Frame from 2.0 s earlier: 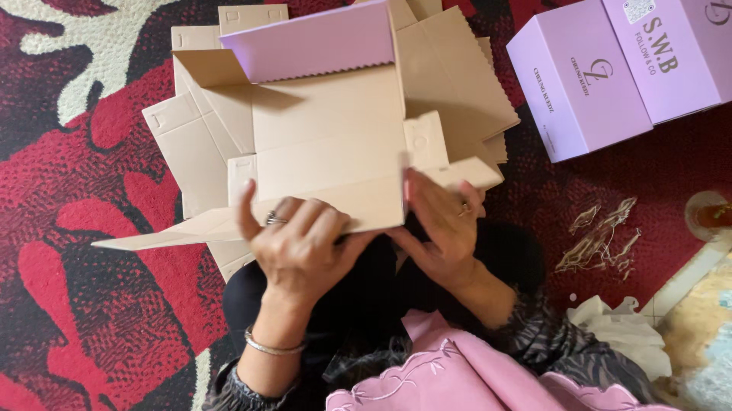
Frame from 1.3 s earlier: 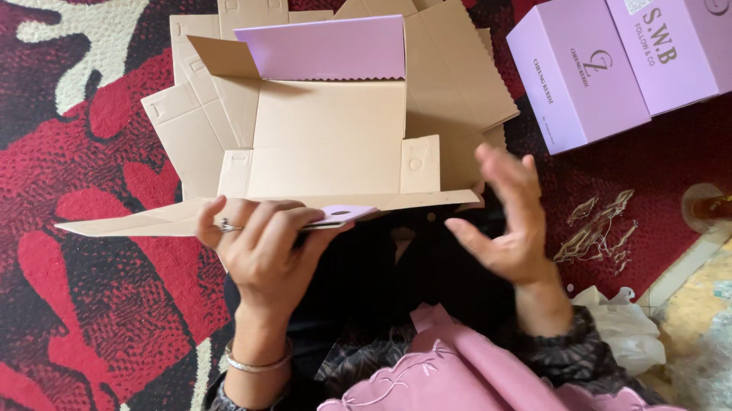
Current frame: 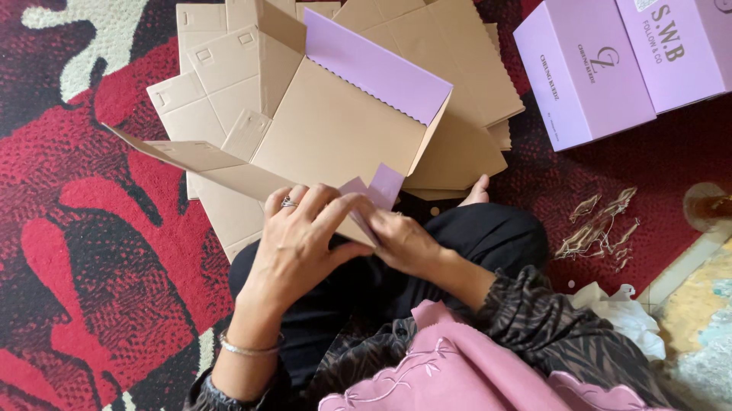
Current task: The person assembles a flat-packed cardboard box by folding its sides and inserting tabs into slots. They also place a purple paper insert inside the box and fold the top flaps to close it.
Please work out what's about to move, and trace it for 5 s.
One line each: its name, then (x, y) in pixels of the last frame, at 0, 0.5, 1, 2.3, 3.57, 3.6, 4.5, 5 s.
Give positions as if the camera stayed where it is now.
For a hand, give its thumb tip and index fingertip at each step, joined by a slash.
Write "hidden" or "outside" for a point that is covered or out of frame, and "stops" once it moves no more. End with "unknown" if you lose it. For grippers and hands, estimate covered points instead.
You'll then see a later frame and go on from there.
lilac and brown cardboard box: (332, 143) (310, 156) (311, 153) (322, 103) (360, 108) (362, 109) (359, 108) (356, 100)
left hand: (371, 253)/(358, 192) (354, 273)/(350, 240) (346, 236)/(358, 227) (377, 176)/(384, 144) (348, 194)/(328, 143) (348, 196)/(331, 143) (356, 227)/(380, 211) (353, 206)/(348, 193)
right hand: (364, 239)/(360, 192) (383, 193)/(366, 173) (383, 181)/(376, 167) (364, 191)/(357, 167) (414, 167)/(407, 153) (412, 169)/(407, 157) (411, 209)/(410, 205) (397, 184)/(389, 171)

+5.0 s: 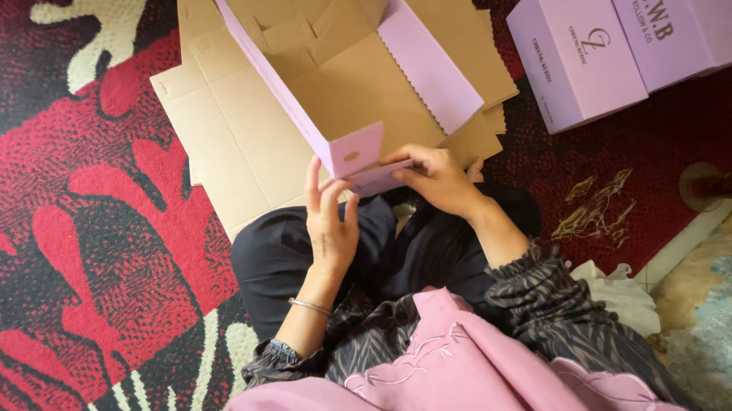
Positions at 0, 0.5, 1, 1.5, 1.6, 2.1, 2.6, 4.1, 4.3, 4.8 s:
lilac and brown cardboard box: (355, 91) (357, 98) (353, 78) (356, 74) (357, 71) (371, 73) (385, 53) (359, 88) stops
left hand: (353, 196)/(348, 184) (330, 160)/(316, 132) (361, 131)/(360, 129) (363, 147)/(369, 115) (356, 149)/(361, 130) (332, 128)/(339, 110) (330, 128)/(327, 117) (367, 154)/(359, 169) (360, 156)/(354, 173) (365, 155)/(352, 175)
right hand: (396, 174)/(388, 161) (381, 179)/(379, 169) (370, 155)/(374, 140) (367, 149)/(373, 137) (366, 149)/(373, 137) (366, 128)/(373, 122) (361, 113)/(363, 89) (387, 166)/(378, 175) (388, 173)/(381, 178) (386, 179)/(379, 181)

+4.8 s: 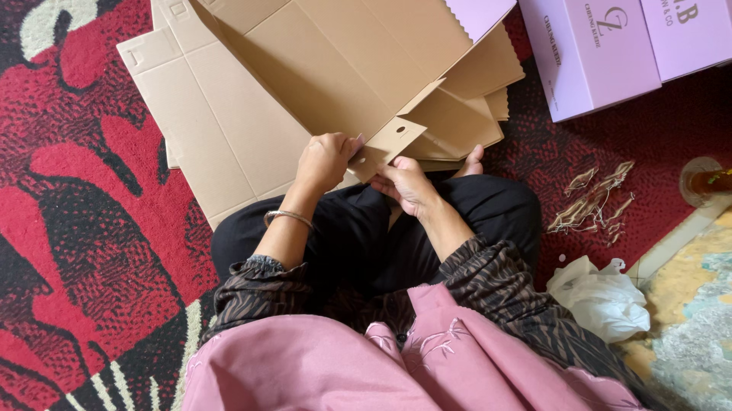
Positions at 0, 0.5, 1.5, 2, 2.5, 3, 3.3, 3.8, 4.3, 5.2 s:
left hand: (358, 136)/(345, 156) (362, 140)/(352, 158) (368, 138)/(358, 156) (361, 143)/(351, 155) (357, 140)/(341, 151) (354, 139)/(343, 149) (353, 138)/(344, 146) (355, 140)/(346, 146) (356, 138)/(349, 143) (356, 138)/(347, 138)
right hand: (379, 161)/(372, 162) (380, 161)/(380, 159) (374, 157)/(375, 148) (369, 155)/(367, 151) (360, 157)/(359, 154) (356, 155)/(356, 153) (355, 154)/(362, 149) (354, 150)/(365, 147) (354, 150)/(352, 150) (357, 154)/(357, 148)

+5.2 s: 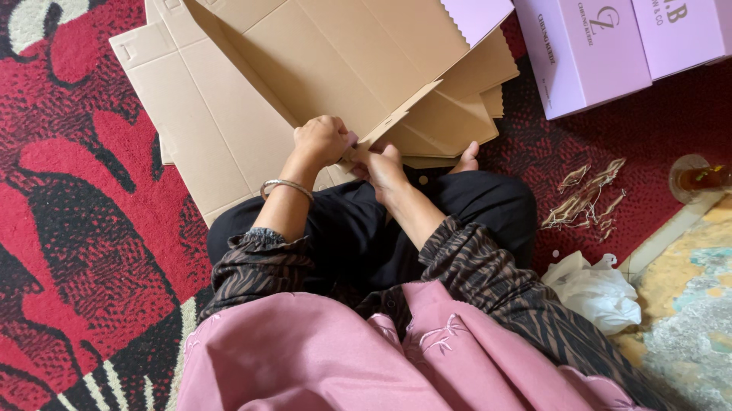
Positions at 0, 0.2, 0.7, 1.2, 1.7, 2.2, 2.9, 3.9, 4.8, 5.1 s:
lilac and brown cardboard box: (345, 59) (345, 59) (341, 60) (337, 57) (330, 58) (328, 53) (367, 105) (361, 117) (371, 125) (375, 125)
left hand: (351, 137)/(342, 137) (343, 136)/(337, 138) (340, 138)/(333, 136) (345, 130)/(335, 132) (346, 127)/(338, 130) (359, 127)/(354, 119) (388, 198)/(393, 137) (390, 221)/(381, 204) (379, 185)/(371, 158) (369, 185)/(365, 158)
right hand: (352, 152)/(352, 147) (348, 149)/(349, 147) (348, 153)/(350, 147) (346, 149)/(350, 148) (350, 143)/(355, 142) (371, 128)/(382, 117) (405, 187)/(399, 149) (401, 205)/(397, 190) (392, 206)/(385, 207) (388, 212)/(383, 213)

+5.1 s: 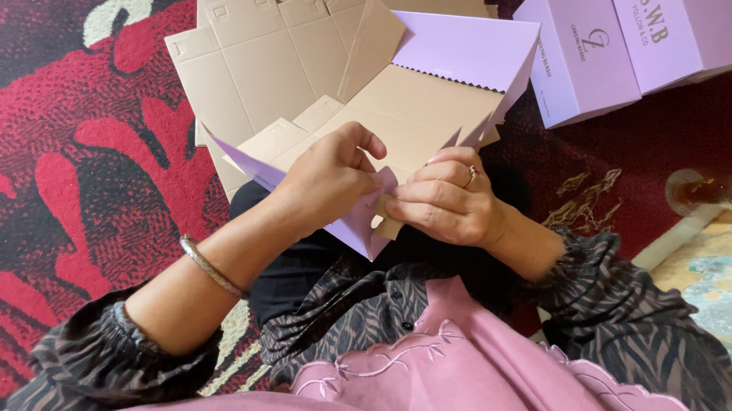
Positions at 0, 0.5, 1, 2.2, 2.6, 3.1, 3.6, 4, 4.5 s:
lilac and brown cardboard box: (387, 126) (387, 126) (386, 126) (371, 117) (362, 107) (375, 112) (371, 106) (379, 112) (378, 107)
left hand: (379, 182)/(376, 158) (378, 182)/(375, 154) (383, 178)/(372, 155) (367, 158)/(372, 138) (338, 169)/(329, 172) (346, 163)/(338, 174) (344, 164)/(344, 170) (350, 153)/(342, 162) (350, 150)/(346, 159)
right hand: (395, 206)/(390, 204) (395, 208)/(395, 209) (393, 204)/(395, 206) (361, 214)/(365, 215) (355, 183)/(353, 178) (366, 184)/(373, 183) (361, 178)/(374, 184) (374, 168)/(375, 162) (374, 161)/(380, 152)

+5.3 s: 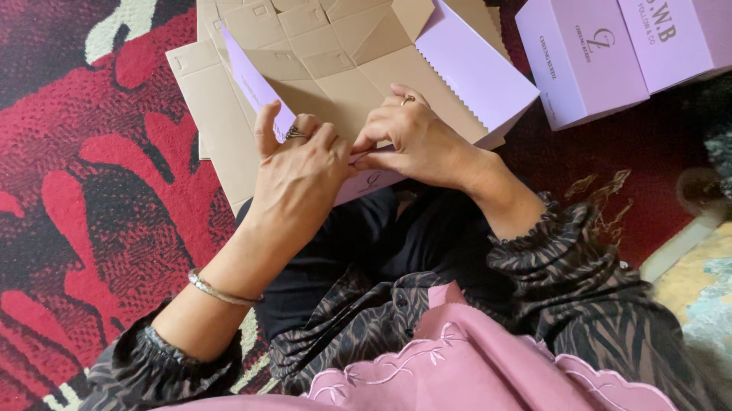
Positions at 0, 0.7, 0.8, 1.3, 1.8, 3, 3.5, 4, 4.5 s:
lilac and brown cardboard box: (377, 100) (378, 96) (378, 94) (374, 86) (368, 74) (372, 53) (357, 46) (369, 70) (382, 65)
left hand: (351, 166)/(337, 157) (339, 164)/(330, 158) (339, 164)/(332, 159) (334, 159)/(331, 158) (321, 157)/(327, 154) (343, 74)/(336, 96) (342, 86)/(353, 70) (317, 50)/outside (325, 65)/(308, 5)
right hand: (360, 169)/(363, 155) (359, 167)/(344, 155) (362, 166)/(348, 159) (365, 156)/(354, 146) (359, 158)/(351, 142) (395, 91)/(403, 97) (374, 111)/(387, 72) (383, 137)/(393, 117) (372, 124)/(393, 72)

